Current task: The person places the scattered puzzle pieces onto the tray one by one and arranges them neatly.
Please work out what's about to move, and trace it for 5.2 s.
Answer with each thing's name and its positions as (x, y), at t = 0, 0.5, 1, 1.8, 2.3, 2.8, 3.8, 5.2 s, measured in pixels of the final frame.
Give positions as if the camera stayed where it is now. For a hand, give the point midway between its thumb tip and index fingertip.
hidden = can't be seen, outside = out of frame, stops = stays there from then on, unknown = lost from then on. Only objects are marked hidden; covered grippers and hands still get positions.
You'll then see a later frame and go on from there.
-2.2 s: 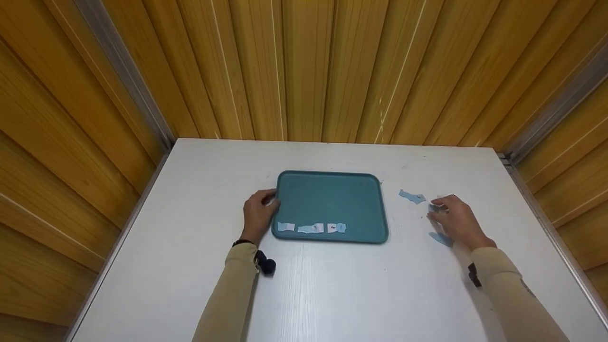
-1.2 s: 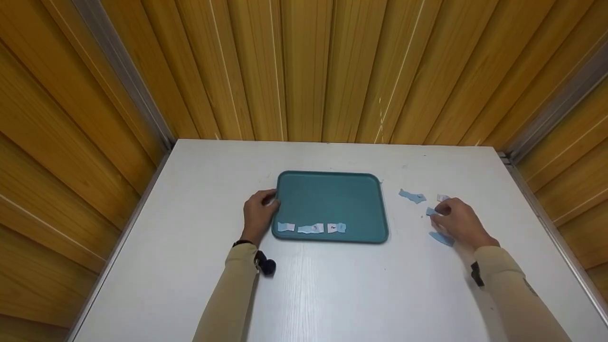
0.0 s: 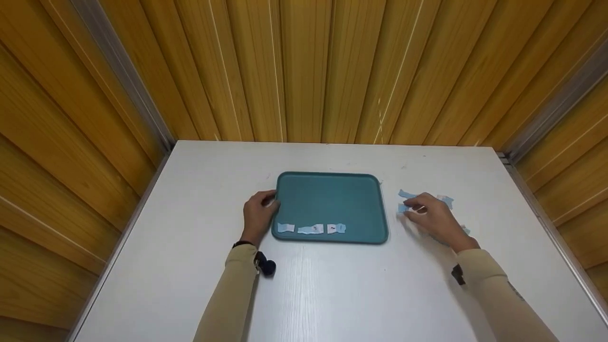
small squarish blue paper piece: (403, 208) (390, 212) (379, 217) (365, 226) (359, 228) stops
right hand: (411, 213) (397, 217) (386, 221) (371, 230) (365, 232) (363, 234) (364, 233) (428, 218)

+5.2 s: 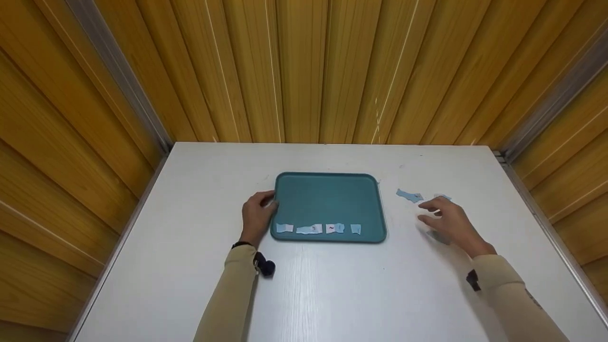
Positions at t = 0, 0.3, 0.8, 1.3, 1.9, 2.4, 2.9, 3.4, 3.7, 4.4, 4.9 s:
small jagged blue paper piece: (459, 227) (459, 227) (459, 227) (459, 227) (459, 226) (457, 224) (456, 222) (454, 221) (453, 218) (435, 206) (413, 206)
right hand: (425, 216) (437, 218) (452, 219) (461, 227) (464, 230) (463, 227) (465, 227) (465, 227) (463, 223) (443, 212) (422, 211)

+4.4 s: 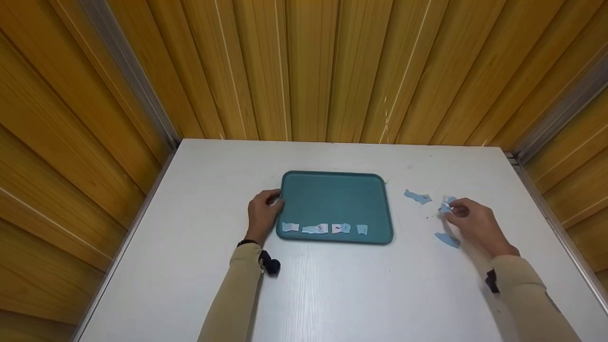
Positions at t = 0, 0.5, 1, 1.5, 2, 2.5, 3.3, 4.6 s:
small jagged blue paper piece: (445, 208) (421, 207) (402, 213) (385, 218) (378, 223) (377, 230) stops
right hand: (452, 215) (430, 213) (410, 217) (394, 222) (385, 228) (382, 234) (380, 234) (422, 199)

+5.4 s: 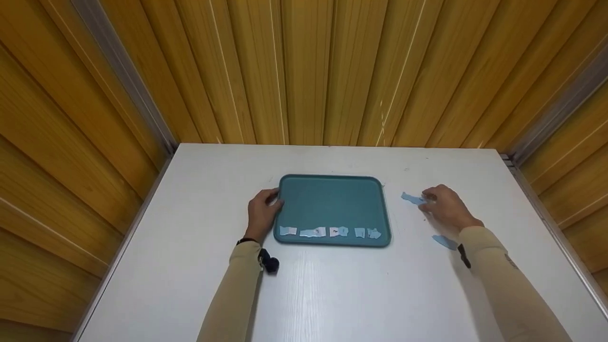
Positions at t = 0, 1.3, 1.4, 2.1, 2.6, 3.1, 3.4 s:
long jagged blue paper piece: (413, 199) (413, 196) (413, 196) (412, 197) (404, 195) (385, 193) (372, 194)
right hand: (426, 203) (422, 205) (422, 206) (420, 205) (414, 202) (396, 199) (385, 200)

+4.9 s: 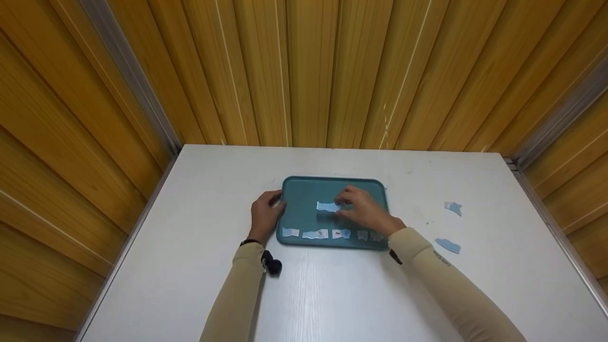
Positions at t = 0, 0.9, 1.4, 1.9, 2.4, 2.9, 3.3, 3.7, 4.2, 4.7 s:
long jagged blue paper piece: (329, 207) (313, 212) (304, 215) (297, 219) stops
right hand: (339, 212) (323, 217) (315, 218) (307, 223) (303, 223) (304, 223) (318, 215) (336, 216) (359, 215) (382, 214)

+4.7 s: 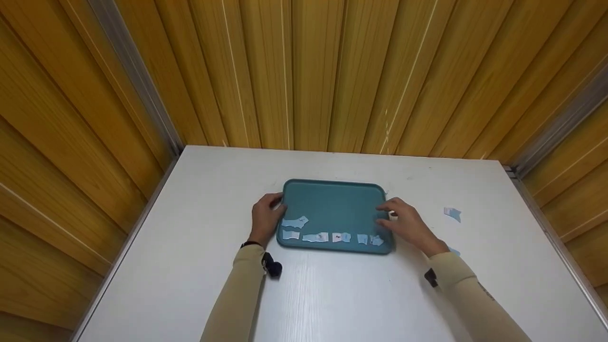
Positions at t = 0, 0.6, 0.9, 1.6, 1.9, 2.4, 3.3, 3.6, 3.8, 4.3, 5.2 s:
tapered plain blue paper piece: (455, 253) (455, 253) (455, 253) (455, 253) (447, 250) (445, 248) (433, 234) (426, 231) (422, 229) (410, 226) (371, 221)
right hand: (382, 219) (413, 222) (428, 231) (448, 248) (454, 256) (458, 256) (443, 243) (436, 239) (433, 237) (420, 232) (380, 227)

